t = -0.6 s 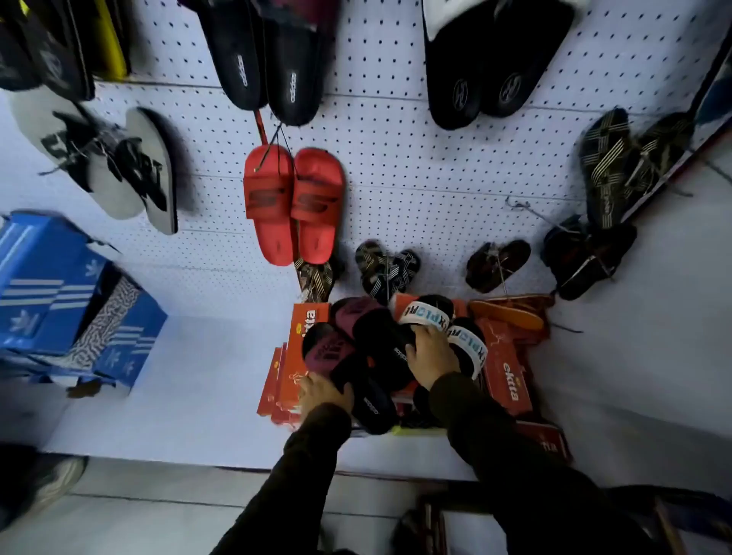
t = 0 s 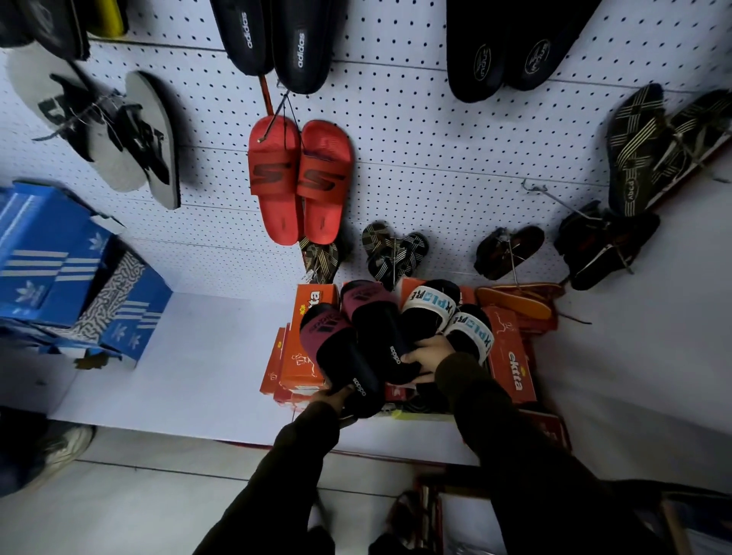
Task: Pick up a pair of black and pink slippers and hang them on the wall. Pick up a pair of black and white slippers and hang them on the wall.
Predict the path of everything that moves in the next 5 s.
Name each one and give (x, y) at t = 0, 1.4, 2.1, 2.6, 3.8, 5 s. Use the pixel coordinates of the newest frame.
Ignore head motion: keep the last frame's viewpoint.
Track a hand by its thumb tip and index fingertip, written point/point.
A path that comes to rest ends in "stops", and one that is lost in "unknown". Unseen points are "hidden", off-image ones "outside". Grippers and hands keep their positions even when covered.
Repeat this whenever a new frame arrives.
black and pink Adidas slippers pair: (359, 343) outside outside outside stops
black and white Explore slippers pair: (444, 336) (444, 336) (444, 336) (444, 336) (456, 324) outside
left hand: (354, 389)/(349, 393) outside (194, 73)/(177, 52) (321, 249)/(320, 238) (396, 351)/(389, 345) (475, 27)/(452, 9)
right hand: (404, 363)/(403, 353) (280, 1)/outside (300, 99)/(323, 76) (376, 259)/(380, 240) (456, 377)/(459, 368) (631, 37)/outside

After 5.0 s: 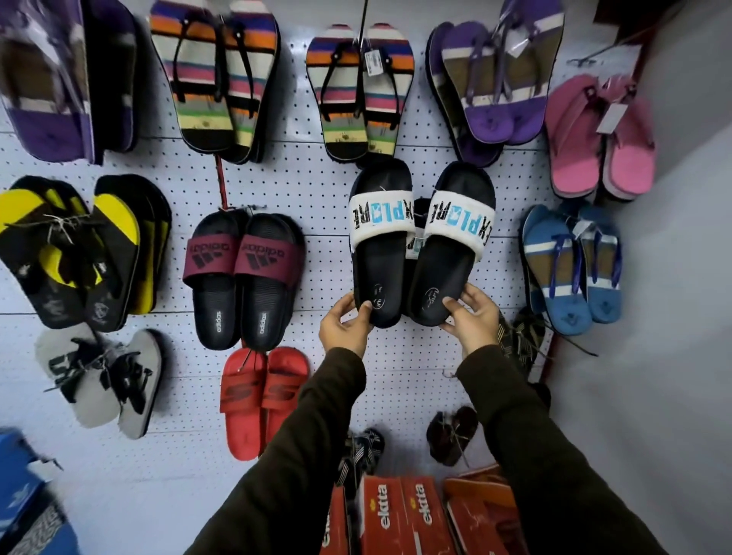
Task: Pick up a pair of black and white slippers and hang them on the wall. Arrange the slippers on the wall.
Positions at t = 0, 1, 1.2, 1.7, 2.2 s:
black and white Explore slippers pair: (417, 243) (412, 263) (410, 263) (404, 264) (395, 265)
left hand: (368, 305)/(356, 296) (417, 284)/(404, 253) (411, 283)/(398, 251) (330, 278)/(323, 249) (227, 286)/(213, 258)
right hand: (443, 303)/(454, 284) (425, 288)/(435, 254) (426, 288)/(434, 250) (375, 277)/(383, 252) (253, 292)/(256, 258)

